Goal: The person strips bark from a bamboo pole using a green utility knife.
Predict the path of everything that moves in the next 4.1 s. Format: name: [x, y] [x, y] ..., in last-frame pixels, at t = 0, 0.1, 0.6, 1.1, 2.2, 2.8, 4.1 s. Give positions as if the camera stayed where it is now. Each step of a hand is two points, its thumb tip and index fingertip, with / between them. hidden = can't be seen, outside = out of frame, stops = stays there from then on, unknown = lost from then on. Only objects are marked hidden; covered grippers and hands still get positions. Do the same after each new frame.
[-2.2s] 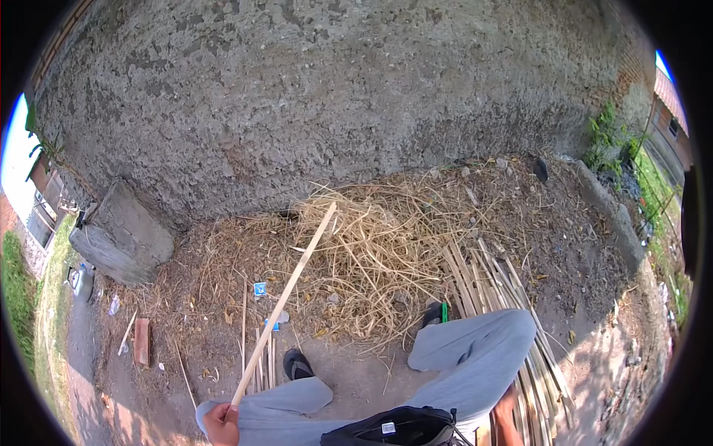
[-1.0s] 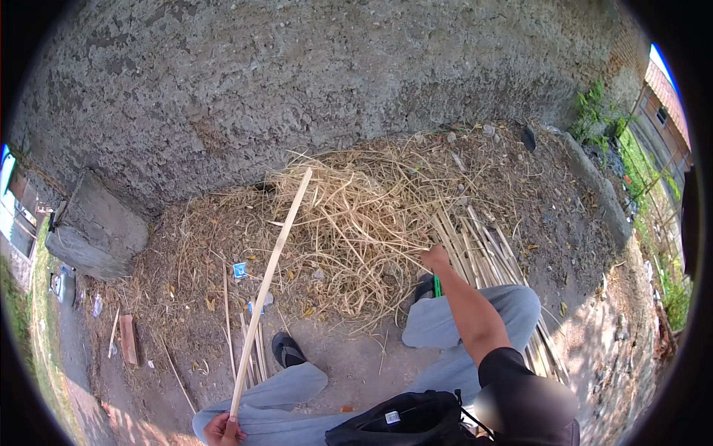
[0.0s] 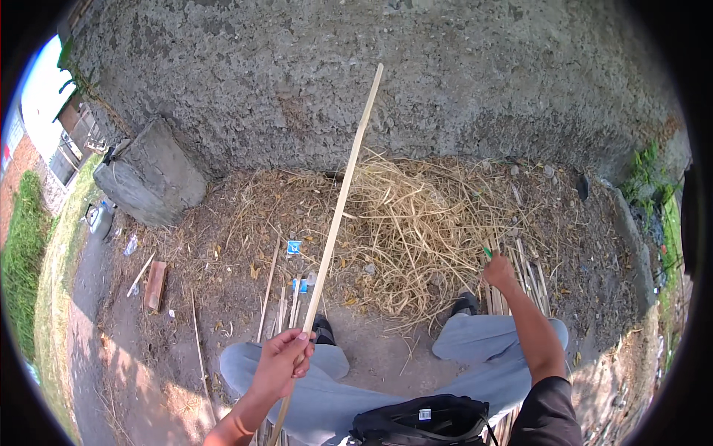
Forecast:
long pale bamboo strip: [325, 263] [320, 262] [413, 262] [414, 268] [403, 281] [407, 283] [433, 272]
green utility knife: [488, 254] [487, 235] [436, 256] [431, 262] [423, 273] [431, 269] [495, 221]
left hand: [302, 334]/[313, 337] [305, 316]/[315, 318] [389, 310]/[389, 303] [392, 300]/[390, 298] [383, 322]/[378, 313] [360, 326]/[358, 294] [377, 346]/[373, 347]
right hand: [485, 266]/[494, 255] [478, 250]/[486, 242] [412, 260]/[405, 259] [411, 265]/[408, 264] [401, 275]/[397, 273] [408, 271]/[404, 270] [482, 211]/[474, 211]

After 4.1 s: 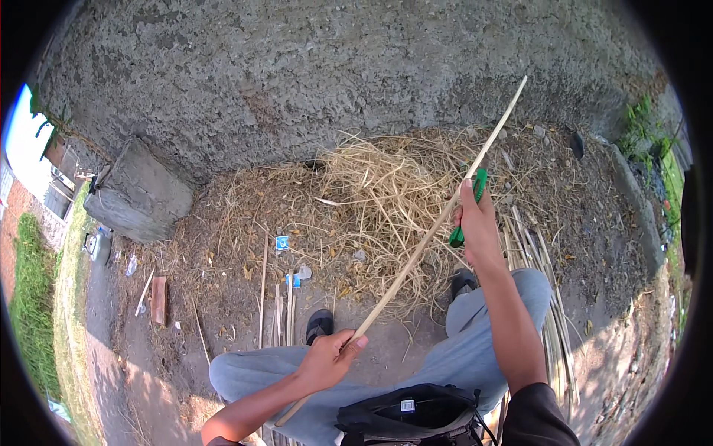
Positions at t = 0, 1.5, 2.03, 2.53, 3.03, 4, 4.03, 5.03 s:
long pale bamboo strip: [414, 259] [368, 233] [375, 247] [370, 244] [369, 238] [383, 246] [383, 246] [394, 262]
green utility knife: [474, 198] [366, 303] [388, 262] [444, 228] [374, 294] [404, 244] [404, 243] [436, 213]
left hand: [362, 342]/[360, 343] [350, 312]/[356, 322] [356, 326]/[356, 333] [344, 344]/[347, 354] [342, 333]/[348, 344] [351, 345]/[352, 355] [351, 344]/[353, 354] [337, 374]/[338, 378]
right hand: [465, 185]/[457, 186] [366, 310]/[368, 301] [385, 266]/[389, 261] [438, 228]/[442, 226] [372, 299]/[377, 293] [403, 247]/[408, 244] [403, 247]/[408, 243] [432, 211]/[437, 211]

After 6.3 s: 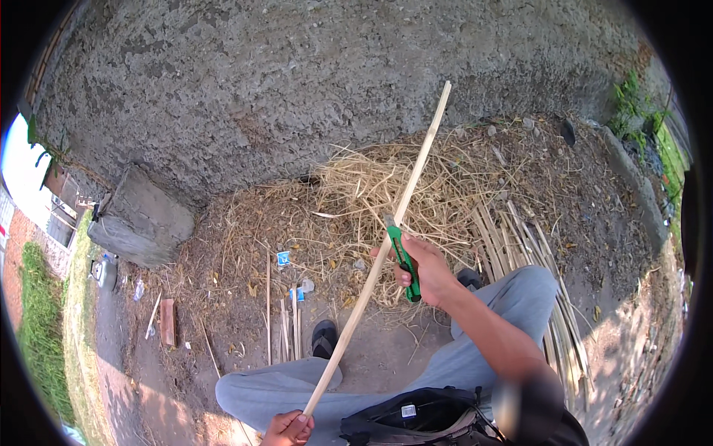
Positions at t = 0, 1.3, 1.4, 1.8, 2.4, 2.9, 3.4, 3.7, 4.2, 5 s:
long pale bamboo strip: [369, 287] [359, 255] [357, 256] [353, 258] [393, 270] [389, 309] [339, 270] [356, 254] [355, 260] [349, 263]
green utility knife: [403, 258] [367, 307] [366, 307] [369, 299] [423, 223] [471, 197] [378, 297] [369, 306] [366, 314] [365, 317]
left hand: [305, 417]/[308, 428] [346, 315]/[358, 323] [346, 317]/[359, 326] [347, 318]/[354, 324] [364, 355]/[367, 360] [327, 409]/[331, 415] [329, 333]/[340, 342] [343, 321]/[353, 327] [343, 321]/[357, 329] [346, 326]/[355, 331]
right hand: [407, 235]/[391, 240] [367, 315]/[367, 303] [366, 314]/[366, 303] [367, 307]/[366, 297] [414, 227]/[415, 221] [462, 197]/[465, 203] [371, 301]/[376, 295] [365, 313]/[368, 303] [365, 320]/[367, 312] [364, 324]/[362, 312]

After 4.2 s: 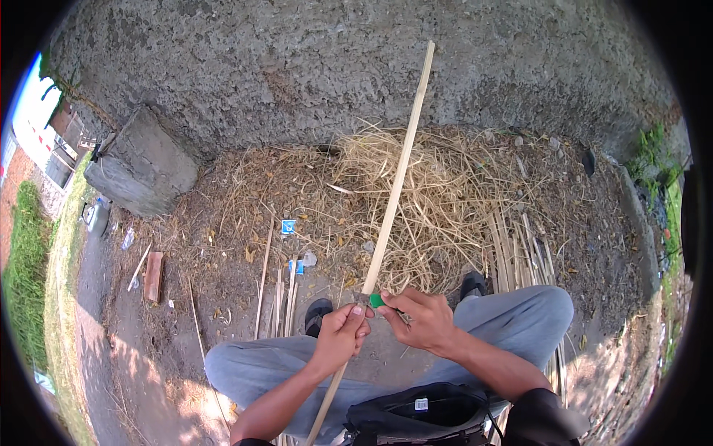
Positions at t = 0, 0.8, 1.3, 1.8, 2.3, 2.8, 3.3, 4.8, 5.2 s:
long pale bamboo strip: [382, 243] [375, 245] [437, 267] [375, 252] [372, 247] [402, 254] [382, 251] [393, 275] [388, 290]
green utility knife: [387, 303] [385, 306] [477, 215] [385, 305] [380, 302] [445, 239] [385, 307] [431, 232] [451, 214]
left hand: [359, 307]/[371, 317] [361, 313]/[368, 319] [384, 347]/[388, 350] [359, 317]/[367, 322] [358, 315]/[363, 320] [364, 331]/[368, 336] [358, 322]/[360, 320] [356, 362]/[356, 361] [320, 394]/[320, 389]
right hand: [384, 310]/[388, 301] [381, 313]/[383, 300] [465, 216]/[467, 216] [381, 311]/[386, 302] [379, 308]/[381, 298] [439, 241]/[444, 240] [381, 312]/[385, 301] [425, 236]/[430, 231] [450, 216]/[453, 215]

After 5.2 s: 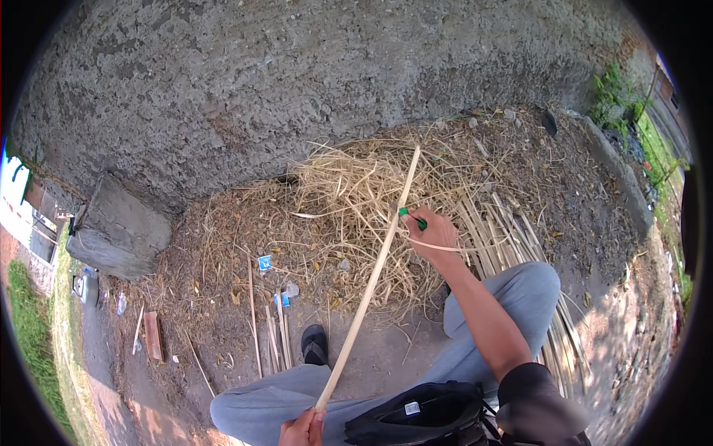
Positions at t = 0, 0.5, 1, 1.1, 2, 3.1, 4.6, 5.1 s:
long pale bamboo strip: [363, 307] [316, 331] [338, 261] [346, 256] [350, 263] [364, 274] [351, 278] [341, 282]
green utility knife: [411, 217] [421, 258] [356, 320] [359, 314] [373, 313] [391, 305] [376, 276] [366, 270]
left hand: [321, 418]/[322, 413] [290, 435]/[296, 440] [327, 337]/[342, 343] [333, 329]/[349, 335] [344, 327]/[358, 335] [354, 332]/[366, 335] [354, 317]/[352, 318] [346, 314]/[344, 316]
right hand: [410, 220]/[413, 217] [413, 237]/[412, 243] [354, 331]/[360, 319] [357, 324]/[362, 310] [365, 324]/[369, 313] [388, 307]/[392, 302] [375, 274]/[379, 274] [365, 267]/[368, 268]

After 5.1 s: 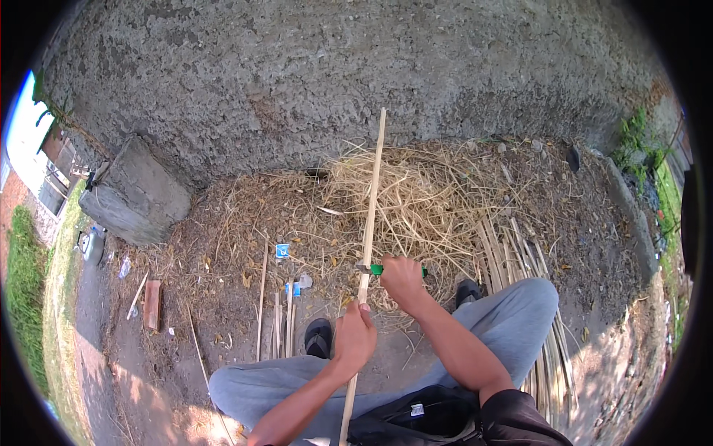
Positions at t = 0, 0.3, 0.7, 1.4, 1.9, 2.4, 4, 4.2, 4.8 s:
long pale bamboo strip: [364, 277] [364, 273] [361, 268] [362, 272] [367, 272] [373, 268] [396, 245] [397, 248] [395, 255]
green utility knife: [388, 270] [387, 262] [385, 251] [387, 249] [396, 213] [400, 198] [432, 216] [432, 220] [440, 225]
left hand: [365, 308]/[361, 310] [365, 306]/[361, 308] [362, 304]/[360, 307] [362, 299]/[364, 303] [368, 297]/[370, 305] [376, 305]/[374, 311] [358, 318]/[367, 329] [360, 323]/[368, 335] [361, 327]/[369, 339]
right hand: [387, 267]/[389, 268] [385, 259]/[388, 260] [381, 248]/[385, 249] [386, 246]/[388, 248] [391, 214]/[394, 218] [398, 199]/[400, 202] [426, 218]/[427, 210] [430, 220]/[425, 229] [430, 234]/[435, 215]

